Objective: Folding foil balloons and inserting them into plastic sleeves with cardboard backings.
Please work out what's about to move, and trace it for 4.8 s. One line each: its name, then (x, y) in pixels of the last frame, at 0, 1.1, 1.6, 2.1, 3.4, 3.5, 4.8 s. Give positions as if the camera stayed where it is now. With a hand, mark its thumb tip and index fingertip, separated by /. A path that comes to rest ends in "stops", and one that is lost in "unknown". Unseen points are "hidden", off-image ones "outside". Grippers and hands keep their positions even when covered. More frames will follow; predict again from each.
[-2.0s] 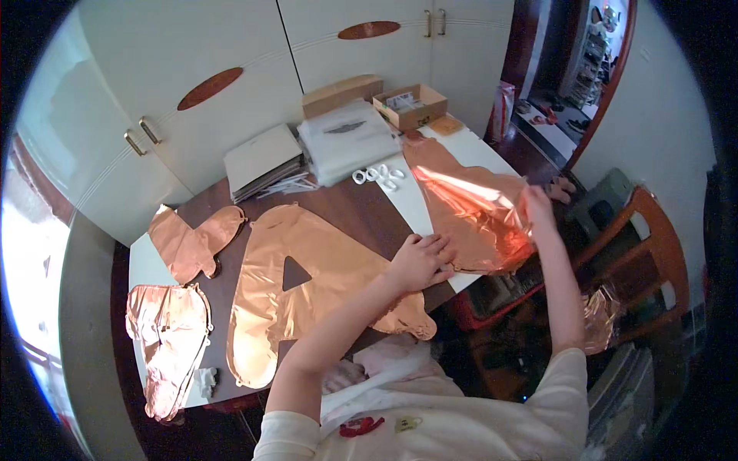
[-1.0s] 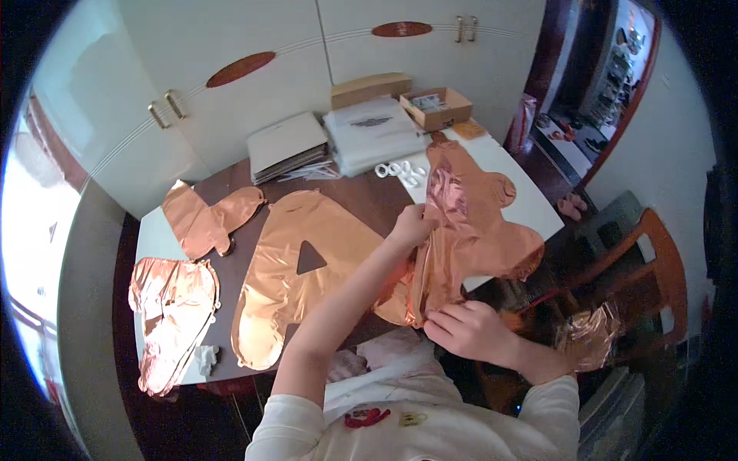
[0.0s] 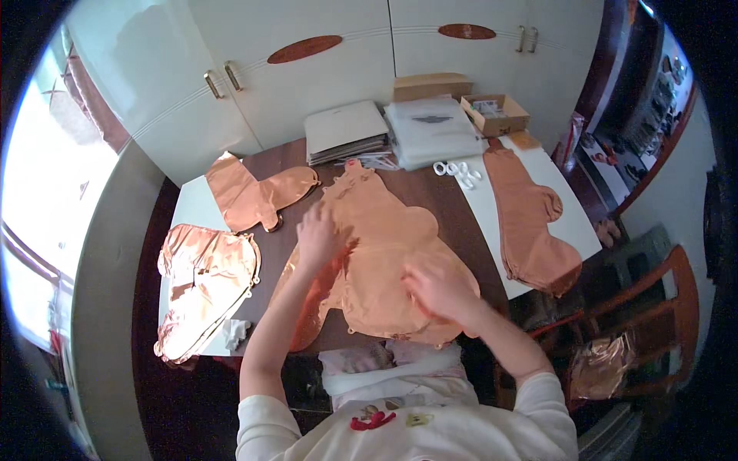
rose-gold Y-shaped foil balloon: (256, 196) (256, 196) (256, 196) (256, 196) (251, 196) (251, 196) (253, 114)
left hand: (350, 227)/(326, 200) (352, 280)/(346, 242) unknown
right hand: (407, 284)/(406, 272) (432, 260)/(427, 237) (437, 260)/(433, 238) (293, 229)/(285, 212) (259, 221)/(262, 215) (258, 220)/(262, 215) (262, 99)/(270, 86)

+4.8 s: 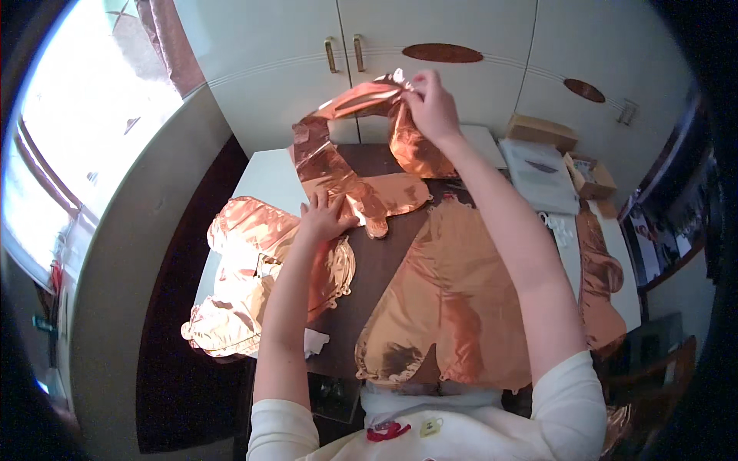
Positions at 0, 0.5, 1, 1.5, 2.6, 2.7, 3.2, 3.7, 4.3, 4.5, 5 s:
rose-gold Y-shaped foil balloon: (386, 104) (502, 220) (458, 277) (482, 301) stops
left hand: (357, 219)/(340, 192) (355, 200)/(375, 208) (397, 258)/(379, 220) (425, 263)/(412, 222) (461, 310)/(462, 266) unknown
right hand: (403, 91)/(415, 80) (498, 250)/(491, 234) (450, 358)/(445, 345) (460, 383)/(460, 368) (501, 288)/(495, 272) (501, 288)/(495, 272) unknown

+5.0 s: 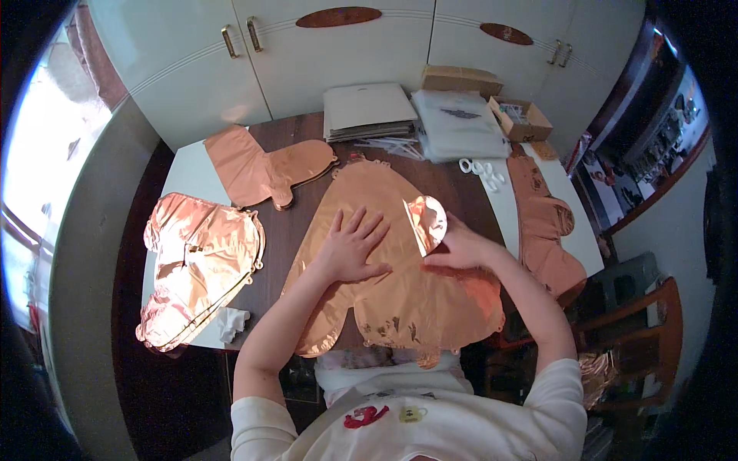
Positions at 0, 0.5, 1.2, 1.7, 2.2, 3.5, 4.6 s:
rose-gold Y-shaped foil balloon: (404, 263) (397, 265) (403, 270) (408, 271) (408, 271) (414, 280) (392, 280)
right hand: (423, 260)/(420, 224) (397, 279)/(402, 232) (411, 247)/(400, 206) (410, 259)/(395, 202) (411, 258)/(396, 201) (436, 347)/(446, 317) (404, 351)/(412, 318)

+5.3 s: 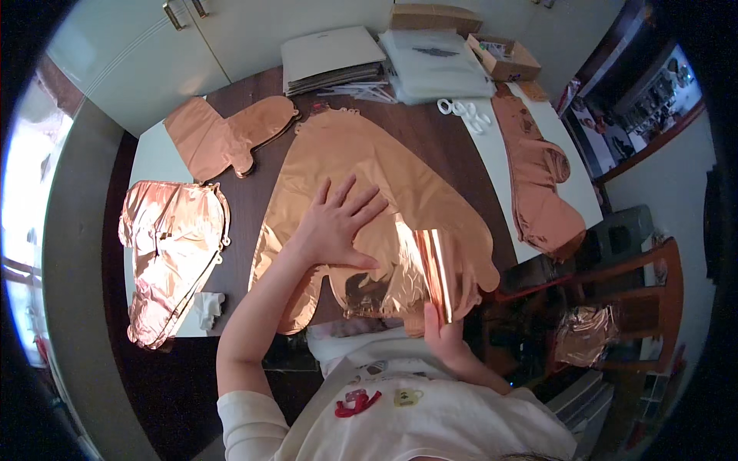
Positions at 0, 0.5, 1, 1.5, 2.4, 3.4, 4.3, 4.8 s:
right hand: (425, 310)/(435, 284) (435, 304)/(440, 277) (422, 313)/(435, 277) (403, 308)/(393, 286) (405, 335)/(439, 266) (404, 302)/(392, 278) (418, 312)/(400, 283) (419, 280)/(412, 257)

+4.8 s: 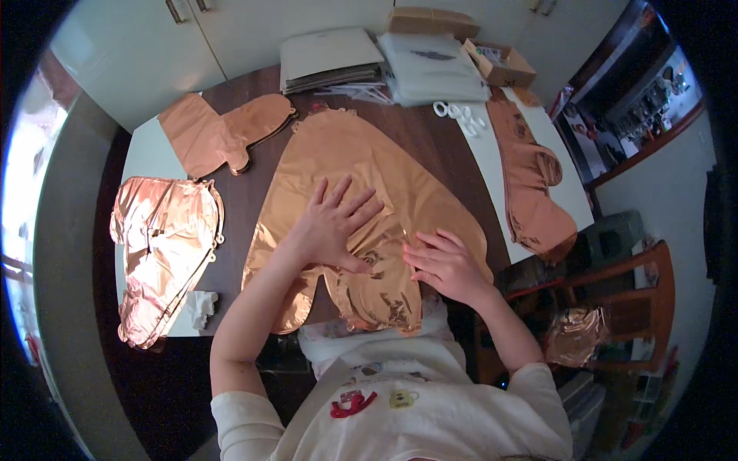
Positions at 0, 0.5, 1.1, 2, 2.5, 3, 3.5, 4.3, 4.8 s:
rose-gold letter A foil balloon: (427, 210) (427, 210) (427, 210) (427, 210) (427, 210) (427, 210) (427, 210) (442, 206) (458, 207)
right hand: (413, 280)/(405, 257) (411, 295)/(404, 235) (421, 301)/(412, 297) (416, 281)/(412, 254) (415, 281)/(408, 255) (412, 285)/(404, 234) (420, 271)/(415, 224) (460, 224)/(476, 204) (469, 223)/(476, 200)

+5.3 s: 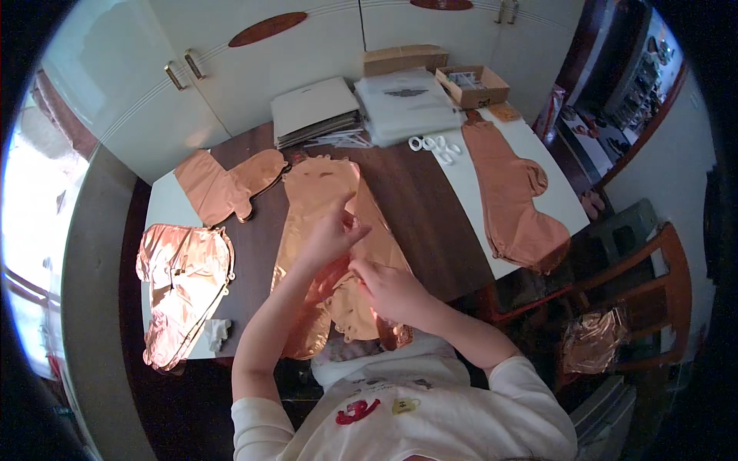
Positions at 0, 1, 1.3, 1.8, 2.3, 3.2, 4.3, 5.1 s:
left hand: (363, 227)/(353, 197) (354, 241)/(351, 214) (355, 240)/(351, 214) (358, 194)/(341, 170) (387, 252)/(385, 225) (375, 201)/(351, 180) (390, 283)/(376, 233) (392, 286)/(374, 232)
right hand: (359, 285)/(358, 267) (415, 266)/(395, 264) (418, 270)/(399, 270) (420, 270)/(400, 272) (418, 272)/(399, 272) (419, 270)/(399, 273) (416, 259)/(396, 257) (425, 270)/(406, 275)

